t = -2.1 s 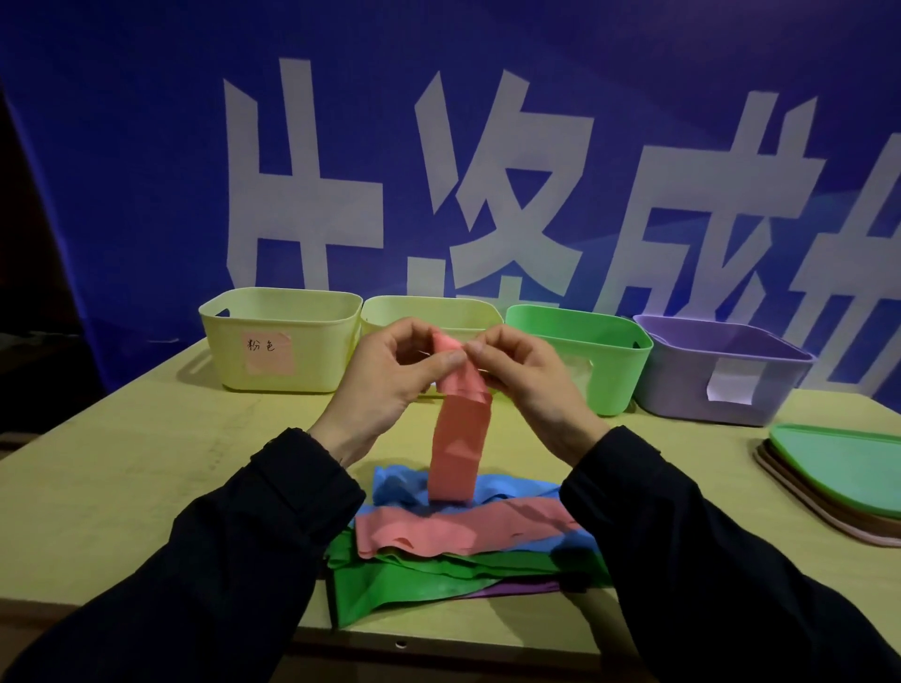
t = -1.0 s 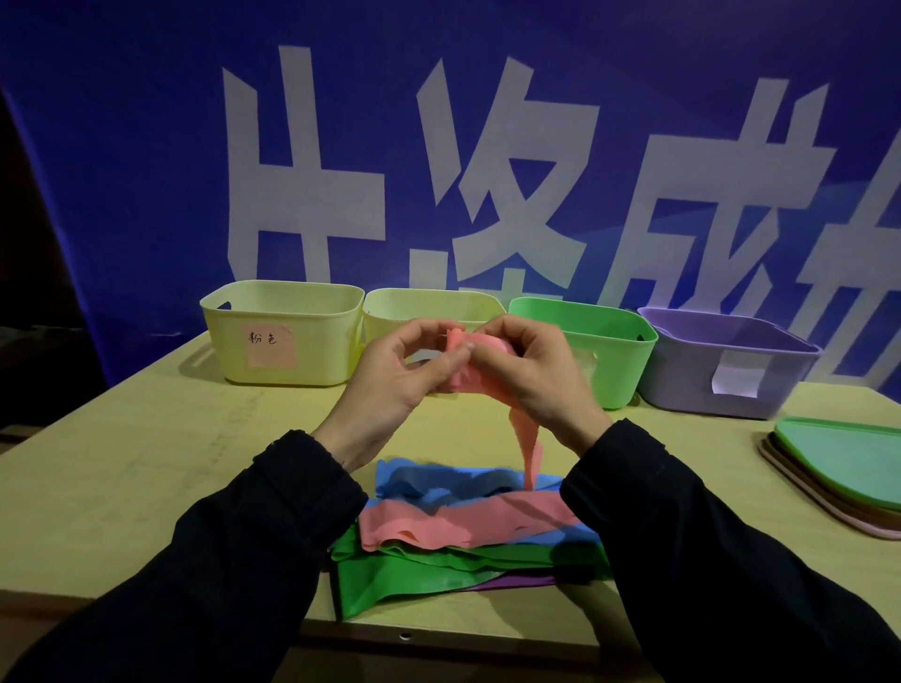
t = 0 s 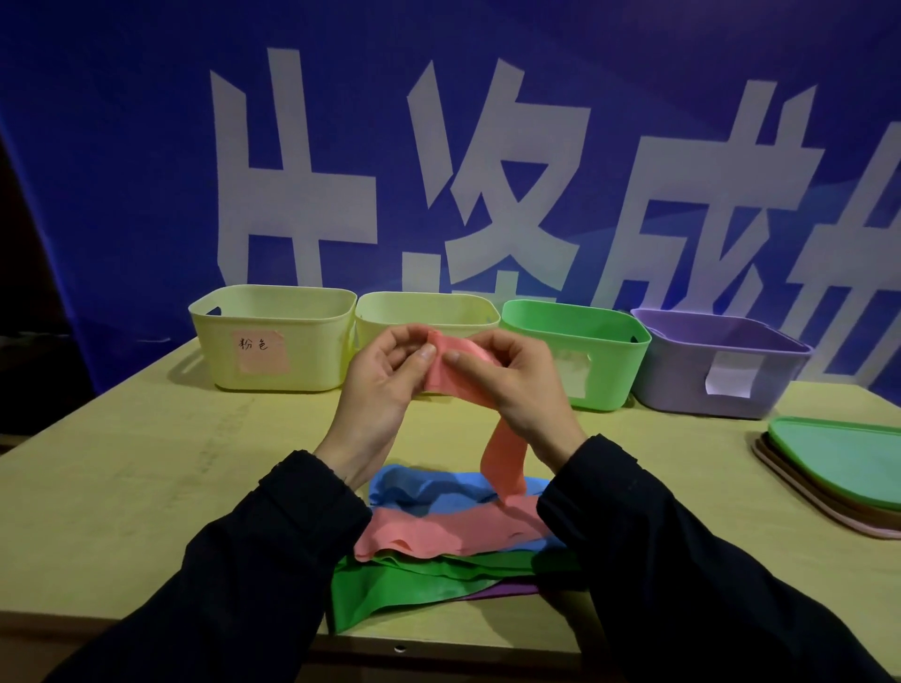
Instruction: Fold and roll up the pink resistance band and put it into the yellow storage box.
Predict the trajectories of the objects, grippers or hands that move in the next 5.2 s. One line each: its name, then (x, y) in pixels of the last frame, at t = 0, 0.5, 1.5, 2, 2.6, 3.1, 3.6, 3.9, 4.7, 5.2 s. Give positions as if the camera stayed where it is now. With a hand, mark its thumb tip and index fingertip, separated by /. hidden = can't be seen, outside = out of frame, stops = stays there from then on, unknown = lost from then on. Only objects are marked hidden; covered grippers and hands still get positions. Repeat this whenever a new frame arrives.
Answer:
pink resistance band: (472, 380) (461, 384) (458, 421) (449, 417) (459, 416) (452, 417) (450, 419) (448, 420) (449, 417) (453, 413)
left hand: (429, 350)/(433, 335) (443, 360)/(438, 347) (437, 394)/(442, 382) (444, 409)/(432, 381) (439, 402)/(432, 378) (437, 403)/(436, 387) (437, 407)/(427, 379) (425, 399)/(429, 374) (428, 399)/(433, 379) (424, 394)/(431, 370)
right hand: (449, 355)/(454, 359) (443, 354)/(444, 363) (444, 399)/(450, 404) (449, 405)/(451, 414) (469, 399)/(474, 414) (458, 403)/(463, 410) (456, 400)/(456, 407) (459, 409)/(461, 418) (462, 412)/(465, 417) (464, 404)/(475, 416)

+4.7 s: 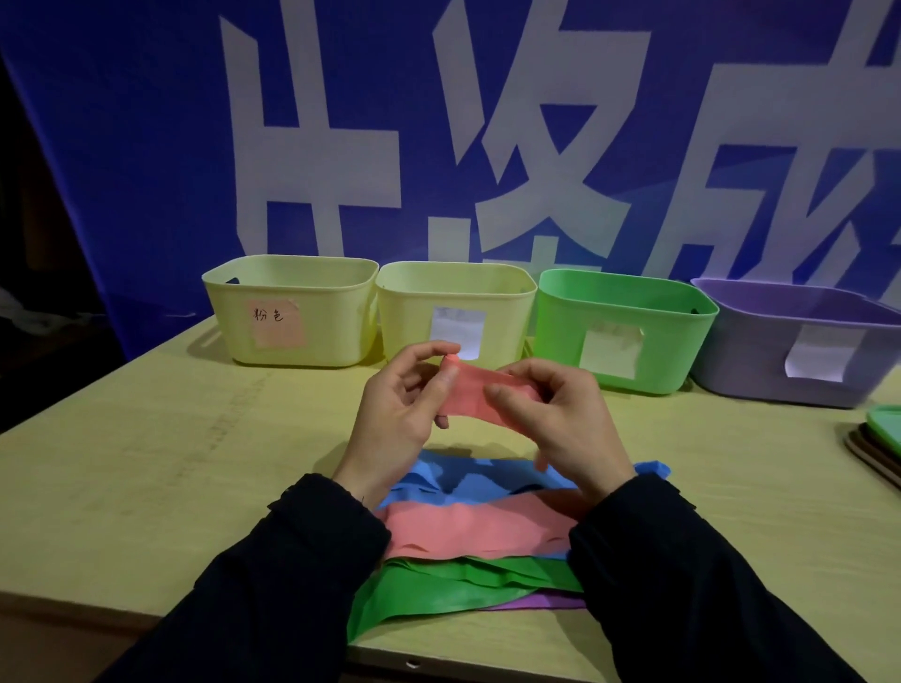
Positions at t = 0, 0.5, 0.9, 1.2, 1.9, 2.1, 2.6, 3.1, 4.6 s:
pink resistance band: (476, 394) (481, 389) (481, 388) (479, 387) (484, 382) (487, 379) (486, 381) (481, 382) (477, 389)
left hand: (451, 373)/(458, 350) (446, 367)/(455, 340) (446, 366)/(447, 343) (434, 362)/(445, 334) (444, 363)/(447, 334) (453, 371)/(443, 346) (452, 370)/(441, 342) (459, 377)/(448, 346) (462, 381)/(469, 356)
right hand: (492, 389)/(495, 395) (494, 379)/(507, 394) (495, 378)/(508, 394) (496, 380)/(505, 392) (503, 378)/(515, 367) (505, 374)/(518, 363) (506, 376)/(517, 362) (500, 376)/(502, 372) (491, 382)/(487, 383)

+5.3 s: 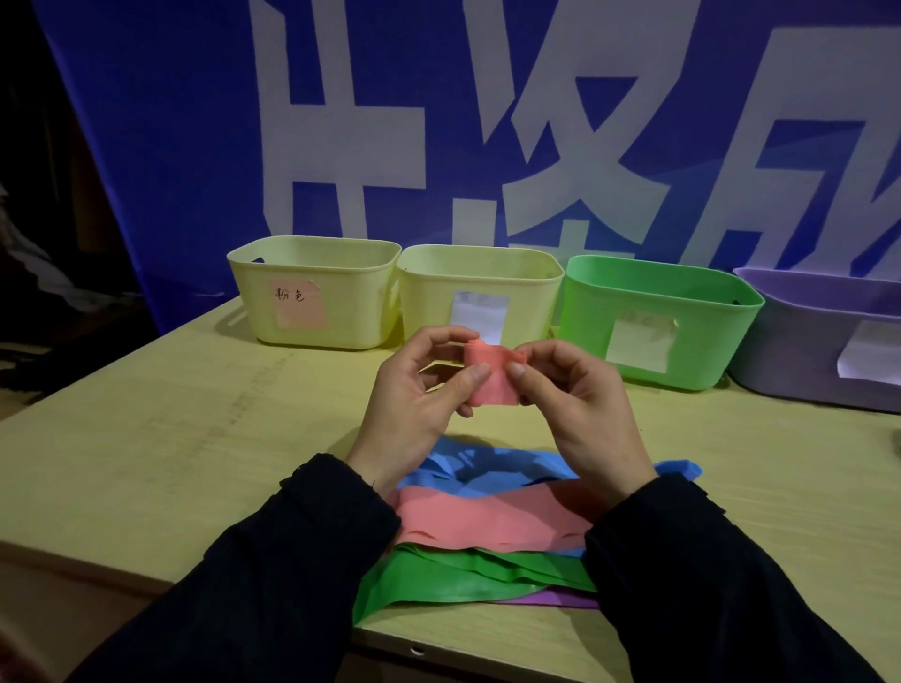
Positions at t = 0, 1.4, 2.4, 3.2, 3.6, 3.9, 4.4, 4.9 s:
pink resistance band: (493, 375) (494, 373) (471, 347) (327, 269) (296, 267) (307, 256) (312, 239) (325, 259)
left hand: (482, 366)/(476, 338) (481, 369)/(489, 343) (460, 344)/(463, 332) (323, 264)/(322, 258) (302, 261)/(297, 252) (314, 251)/(311, 241) (314, 240)/(305, 227) (312, 246)/(309, 242)
right hand: (507, 369)/(507, 367) (512, 363)/(510, 351) (472, 365)/(476, 346) (332, 269)/(346, 267) (308, 263)/(322, 266) (323, 256)/(339, 241) (320, 243)/(332, 242) (335, 250)/(330, 252)

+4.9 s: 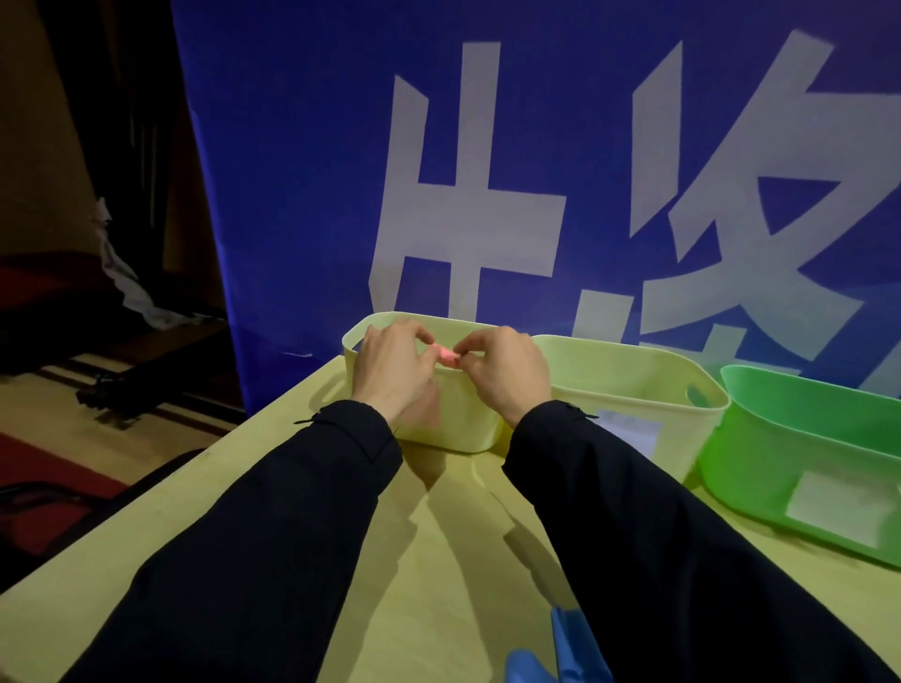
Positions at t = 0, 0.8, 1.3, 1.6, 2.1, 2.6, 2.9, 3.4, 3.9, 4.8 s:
pink resistance band: outside outside outside (679, 653) (762, 598) (788, 558) (712, 592) (688, 614) (673, 614) (684, 619)
left hand: (436, 343)/(431, 335) (597, 535)/(595, 540) outside (645, 651)/(627, 646) (796, 498)/(762, 450) (874, 395)/(882, 364) (735, 498)/(767, 514) (714, 557)/(742, 552) (714, 557)/(714, 539) (705, 565)/(710, 550)
right hand: (460, 348)/(453, 349) (611, 545)/(592, 543) (674, 604)/(651, 597) (693, 587)/(678, 585) (828, 565)/(843, 576) outside (785, 510)/(787, 535) (750, 564)/(756, 560) (743, 567)/(747, 548) (743, 577)/(751, 563)

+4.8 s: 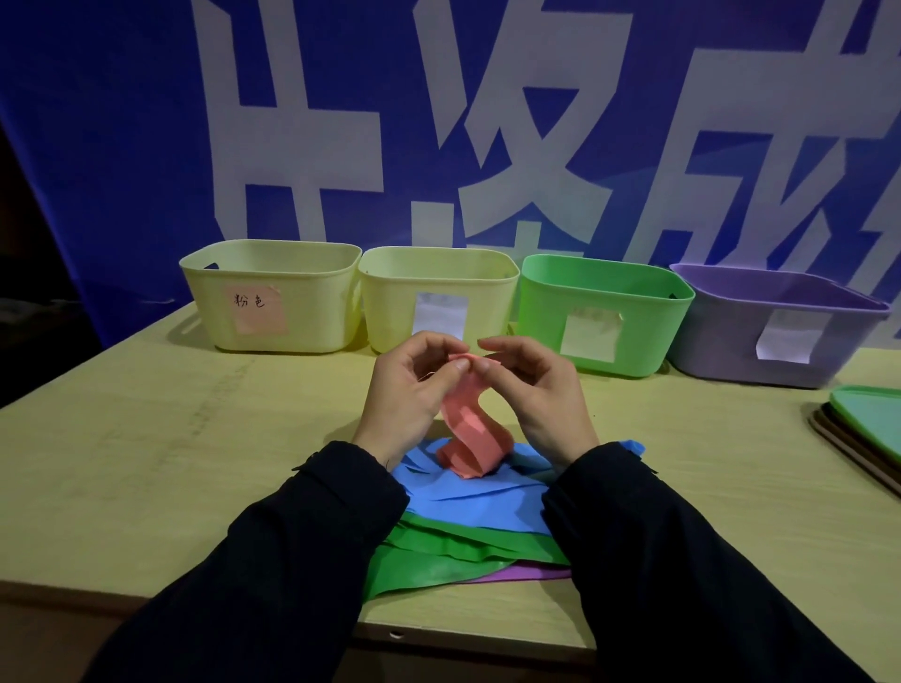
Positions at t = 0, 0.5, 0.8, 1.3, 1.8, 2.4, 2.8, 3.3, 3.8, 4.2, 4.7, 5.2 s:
pink resistance band: (472, 423) (476, 422) (476, 420) (468, 419) (468, 418) (471, 400) (458, 406) (489, 394) (494, 390) (490, 377) (483, 377) (483, 382)
left hand: (461, 367)/(463, 356) (470, 371)/(467, 357) (464, 370)/(465, 358) (464, 365)/(465, 353) (468, 369)/(469, 355) (454, 341)/(450, 367) (459, 346)/(460, 348) (467, 355)/(476, 350) (463, 348)/(472, 343) (455, 345)/(455, 335) (457, 343)/(457, 333) (473, 358)/(466, 343)
right hand: (477, 364)/(478, 352) (476, 368)/(476, 360) (477, 367)/(479, 349) (480, 363)/(475, 349) (479, 361)/(479, 352) (496, 345)/(498, 330) (479, 359)/(475, 339) (489, 355)/(491, 340) (480, 356)/(479, 354) (484, 351)/(484, 351) stops

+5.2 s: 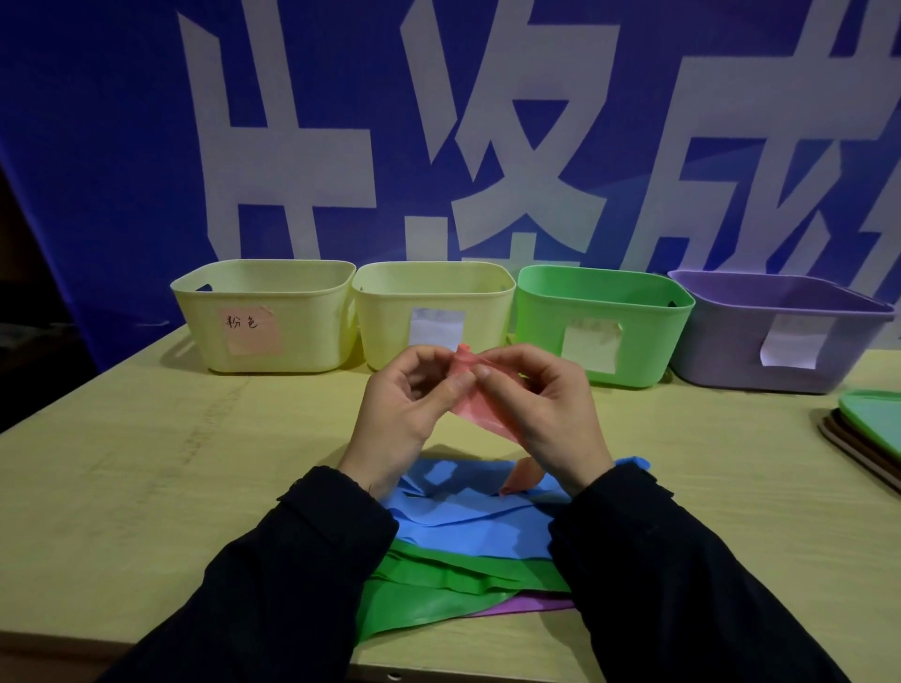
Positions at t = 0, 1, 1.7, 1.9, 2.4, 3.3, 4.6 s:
pink resistance band: (480, 400) (483, 378) (493, 385) (490, 381) (477, 384) (479, 384) (482, 394)
left hand: (469, 376)/(462, 361) (450, 362)/(436, 346) (448, 372)/(443, 356) (446, 363)/(445, 351) (436, 356)/(451, 342) (456, 368)/(448, 338) (467, 377)/(457, 342)
right hand: (476, 373)/(474, 364) (505, 364)/(509, 370) (506, 385)/(515, 392) (504, 381)/(511, 389) (484, 380)/(496, 398) (488, 375)/(498, 386) (486, 380)/(494, 390)

